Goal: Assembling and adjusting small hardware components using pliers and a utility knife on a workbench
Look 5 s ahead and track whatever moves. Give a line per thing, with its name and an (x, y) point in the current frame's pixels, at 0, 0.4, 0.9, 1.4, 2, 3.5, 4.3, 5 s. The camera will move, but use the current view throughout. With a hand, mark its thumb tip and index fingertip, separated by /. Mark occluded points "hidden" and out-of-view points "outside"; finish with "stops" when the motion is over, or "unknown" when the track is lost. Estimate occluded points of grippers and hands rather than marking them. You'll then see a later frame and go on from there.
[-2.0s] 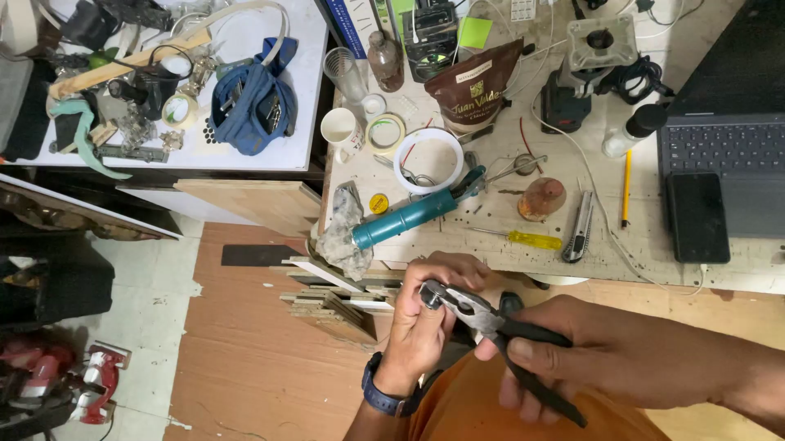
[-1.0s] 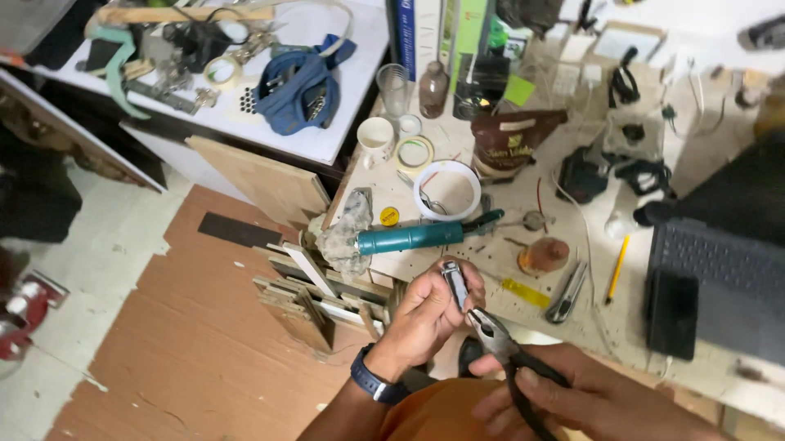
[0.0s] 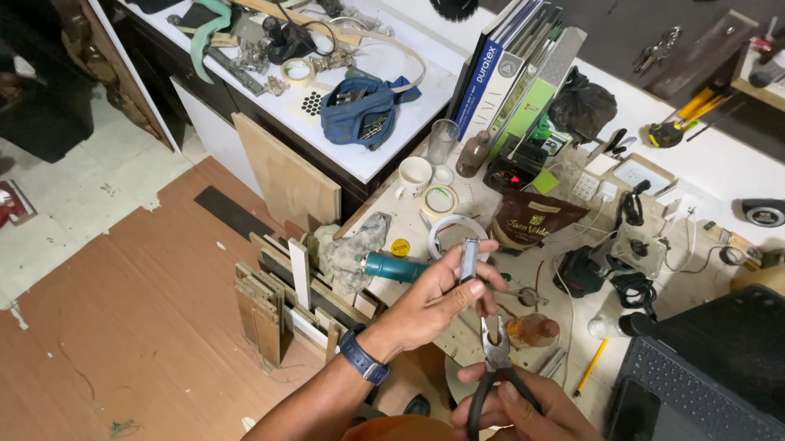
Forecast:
black-handled pliers: (499, 369) (497, 366) (492, 367) (494, 365) (552, 376) (528, 382) (515, 374) (536, 399)
grey metal lever handle: (469, 261) (476, 274) (482, 281) (498, 291) (501, 317) (518, 351) (499, 343) (486, 341)
left hand: (483, 286)/(499, 246) (487, 291)/(512, 275) (482, 276)/(511, 285) (477, 261)/(533, 284) (471, 295)/(527, 286) (501, 339)/(501, 333) (481, 327)/(493, 324) (477, 336)/(499, 334)
right hand: (506, 380)/(466, 372) (498, 378)/(466, 370) (493, 378)/(461, 368) (496, 381)/(461, 373) (554, 400)/(551, 365) (520, 395)/(529, 386) (502, 379)/(513, 392) (534, 415)/(528, 386)

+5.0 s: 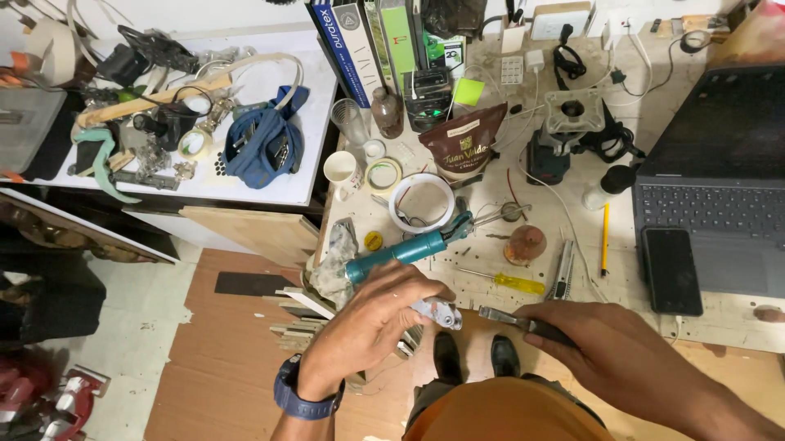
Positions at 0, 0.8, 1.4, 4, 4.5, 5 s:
black-handled pliers: (527, 325) (542, 331) (546, 333) (513, 332) (483, 323) (499, 323)
grey metal lever handle: (434, 311) (453, 321) (464, 328) (486, 252) (437, 242) (442, 261)
left hand: (424, 311)/(443, 298) (428, 307)/(458, 291) (430, 320)/(456, 293) (541, 335)/(546, 347) (448, 260)/(471, 251) (445, 280)/(472, 265)
right hand: (528, 342)/(518, 314) (549, 351)/(535, 325) (552, 350)/(546, 323) unknown

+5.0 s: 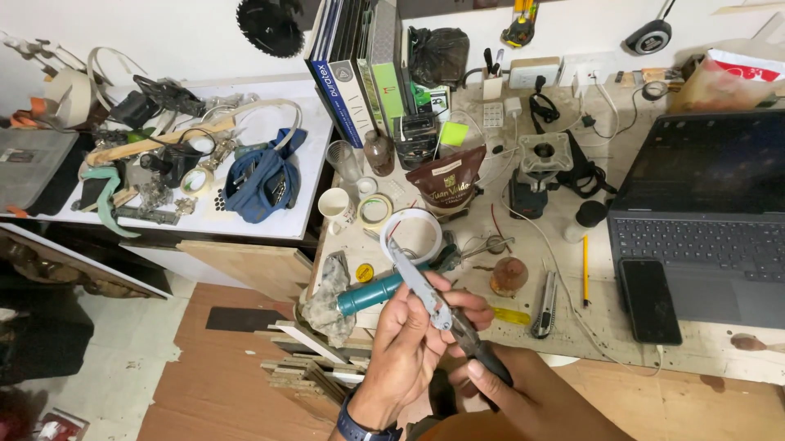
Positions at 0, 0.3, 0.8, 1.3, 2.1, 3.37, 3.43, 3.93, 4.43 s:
black-handled pliers: (472, 343) (477, 350) (483, 344) (488, 339) (468, 362) (448, 370) (447, 371) (459, 373) (445, 380)
grey metal lever handle: (418, 284) (419, 294) (427, 298) (427, 302) (426, 293) (397, 294) (398, 294) (411, 297) (398, 305)
left hand: (420, 301)/(447, 288) (416, 310)/(448, 298) (431, 317)/(459, 305) (430, 323)/(462, 312) (491, 364)/(492, 391) (405, 326)/(443, 329) (406, 327)/(445, 331) (414, 332)/(460, 328) (399, 346)/(449, 322)
right hand: (465, 364)/(446, 387) (476, 364)/(470, 363) (478, 359)/(479, 346) (477, 353)/(465, 303) (475, 438)/(453, 364) (442, 395)/(421, 306) (443, 393)/(421, 305) (444, 427)/(437, 312) (430, 427)/(419, 365)

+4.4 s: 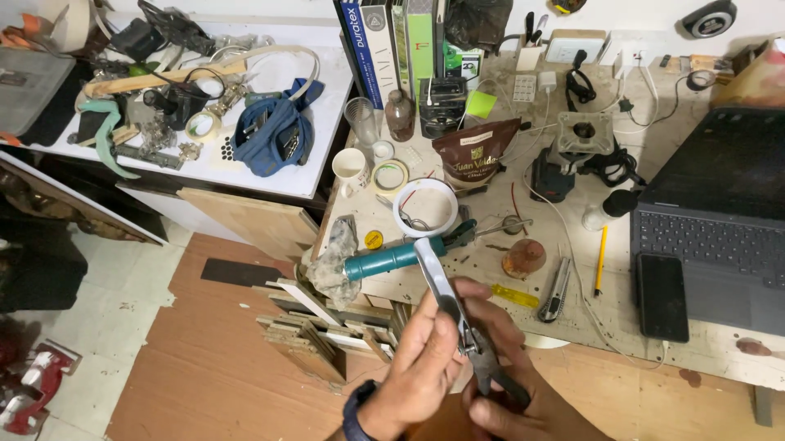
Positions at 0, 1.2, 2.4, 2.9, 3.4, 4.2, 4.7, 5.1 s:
black-handled pliers: (487, 365) (477, 360) hidden hidden (507, 322) (497, 333) (493, 345) (495, 339)
grey metal lever handle: (438, 281) (416, 361) outside (462, 399) (469, 304) (445, 318) (442, 344) (370, 282)
left hand: (439, 325)/(490, 304) (448, 358)/(445, 333) outside unknown
right hand: (471, 412)/(457, 346) (478, 380)/(461, 402) unknown

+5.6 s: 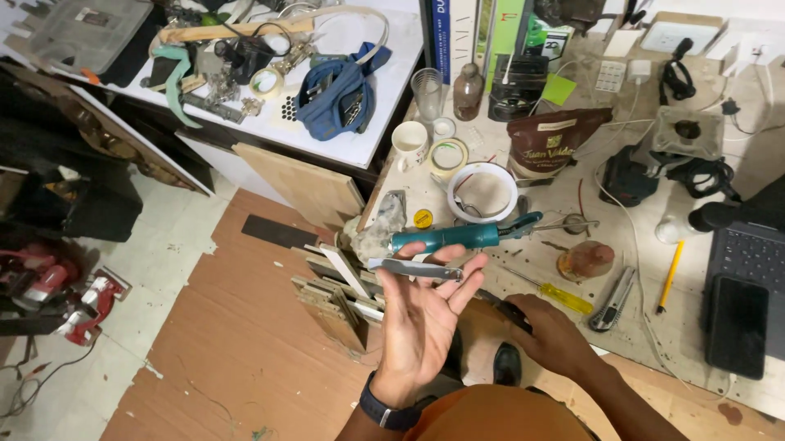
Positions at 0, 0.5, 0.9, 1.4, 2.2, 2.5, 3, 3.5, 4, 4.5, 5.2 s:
black-handled pliers: (509, 311) (510, 338) (491, 330) (482, 324) (481, 325) (481, 326) (477, 333) (468, 337) (470, 340) (471, 336) (484, 331)
grey metal lever handle: (417, 268) (417, 277) (422, 277) (417, 275) (418, 275) (417, 277) (414, 285) (410, 290) (410, 293) (415, 291) (448, 277)
left hand: (383, 273)/(421, 251) (394, 293)/(435, 265) (414, 289)/(451, 272) (406, 290)/(440, 272) (406, 290)/(442, 271) (405, 290)/(440, 273) (398, 299)/(438, 279) (396, 306)/(434, 285) (396, 309)/(434, 288) (403, 305)/(440, 287) (401, 301)/(447, 254)
right hand: (503, 324)/(502, 310) (515, 355)/(479, 314) (499, 350)/(492, 382) (484, 343)/(484, 376) (482, 343)/(478, 368) (481, 343)/(481, 374) (478, 344)/(459, 332) (468, 352)/(447, 366) (469, 353)/(457, 374) (471, 349)/(459, 372) (460, 375)/(470, 383)

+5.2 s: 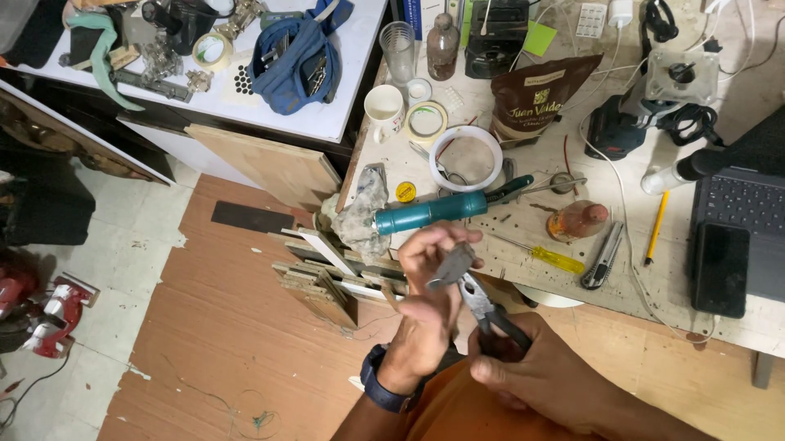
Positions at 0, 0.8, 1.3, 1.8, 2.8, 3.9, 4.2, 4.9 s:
black-handled pliers: (489, 314) (520, 294) (499, 300) (514, 302) (561, 280) (595, 310) (591, 306) (595, 311)
grey metal lever handle: (451, 266) (514, 237) (481, 237) (504, 248) (428, 202) (533, 252) (532, 260) (524, 267)
left hand: (402, 300)/(447, 239) (542, 297)/(550, 338) (451, 234)/(503, 228) (489, 241)/(527, 248) (397, 193)/(407, 190) (520, 261)/(509, 243) (521, 272)/(507, 254) (512, 283)/(503, 266)
right hand: (469, 366)/(478, 369) (526, 334)/(515, 312) (494, 310)/(478, 350) (499, 322)/(494, 354) (556, 291)/(543, 307) (601, 330)/(566, 350) (589, 324)/(567, 355) (600, 327)/(561, 352)

